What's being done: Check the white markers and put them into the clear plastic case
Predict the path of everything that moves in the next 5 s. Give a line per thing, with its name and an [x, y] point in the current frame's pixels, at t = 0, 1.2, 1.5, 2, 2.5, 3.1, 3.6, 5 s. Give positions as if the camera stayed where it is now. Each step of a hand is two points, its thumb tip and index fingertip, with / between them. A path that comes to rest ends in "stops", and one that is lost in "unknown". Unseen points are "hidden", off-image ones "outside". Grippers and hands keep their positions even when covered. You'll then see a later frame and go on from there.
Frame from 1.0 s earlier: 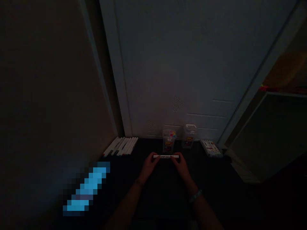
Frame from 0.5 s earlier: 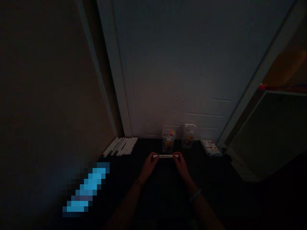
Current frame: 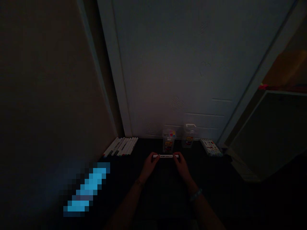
right hand: [175, 156]/[173, 156] [171, 158]/[172, 156] [174, 156]/[173, 156] [176, 155]/[174, 155] [175, 155]/[173, 157] [173, 156]/[172, 156] [176, 155]/[174, 154] [164, 167]/[162, 163]

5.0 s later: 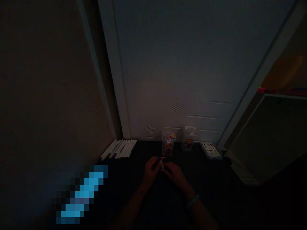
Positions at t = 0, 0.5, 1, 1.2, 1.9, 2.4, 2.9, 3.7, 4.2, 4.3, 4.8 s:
white marker with blue ends: [162, 164] [163, 167] [166, 164] [165, 165] [166, 167] [163, 157] [165, 164] [167, 164] [167, 166] [167, 165] [169, 159]
left hand: [162, 162]/[163, 158] [168, 168]/[166, 166] [167, 166]/[170, 160] [168, 167]/[166, 160] [167, 167]/[167, 164] [156, 158]/[154, 154] [163, 168]/[165, 162] [166, 169]/[168, 161] [164, 167]/[166, 163] [164, 167]/[165, 163] [163, 162]/[163, 158]
right hand: [164, 171]/[161, 166] [165, 171]/[162, 165] [165, 170]/[163, 162] [165, 170]/[163, 164] [165, 169]/[163, 164] [173, 159]/[172, 157] [164, 169]/[163, 165] [169, 166]/[166, 163] [166, 168]/[163, 163] [168, 165]/[165, 162] [183, 156]/[180, 155]

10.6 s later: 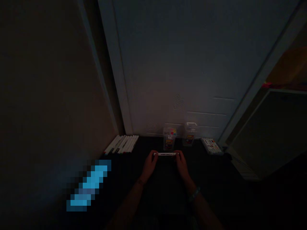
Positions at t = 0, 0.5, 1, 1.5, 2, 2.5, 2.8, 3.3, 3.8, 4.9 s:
white marker with blue ends: [166, 154] [166, 154] [166, 154] [166, 154] [167, 154] [162, 158] [175, 154] [177, 121] [174, 133] [170, 137]
left hand: [158, 154]/[159, 154] [158, 154]/[159, 154] [158, 154]/[159, 154] [157, 153]/[159, 154] [158, 153]/[158, 156] [162, 155]/[161, 160] [152, 150]/[156, 156] [156, 153]/[158, 158] stops
right hand: [177, 153]/[174, 153] [176, 154]/[174, 153] [176, 154]/[174, 153] [177, 153]/[174, 153] [177, 154]/[174, 155] [163, 164]/[161, 157] [173, 155]/[172, 150] [180, 119]/[180, 117] [174, 129]/[175, 128] [170, 134]/[169, 129]

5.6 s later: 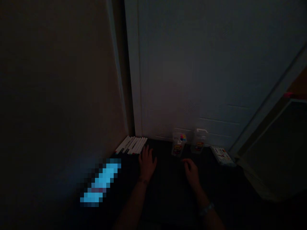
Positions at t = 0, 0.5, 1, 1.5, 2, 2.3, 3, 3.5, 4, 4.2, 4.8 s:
white marker: [143, 145] [144, 145] [154, 152] [162, 151] [175, 166] [175, 163] stops
left hand: [156, 158]/[154, 151] [154, 158]/[149, 152] [154, 158]/[152, 156] [160, 157]/[160, 155] [172, 165]/[172, 166] [168, 160]/[169, 164] [166, 158]/[166, 162] [167, 159]/[167, 163] [167, 159]/[168, 160] stops

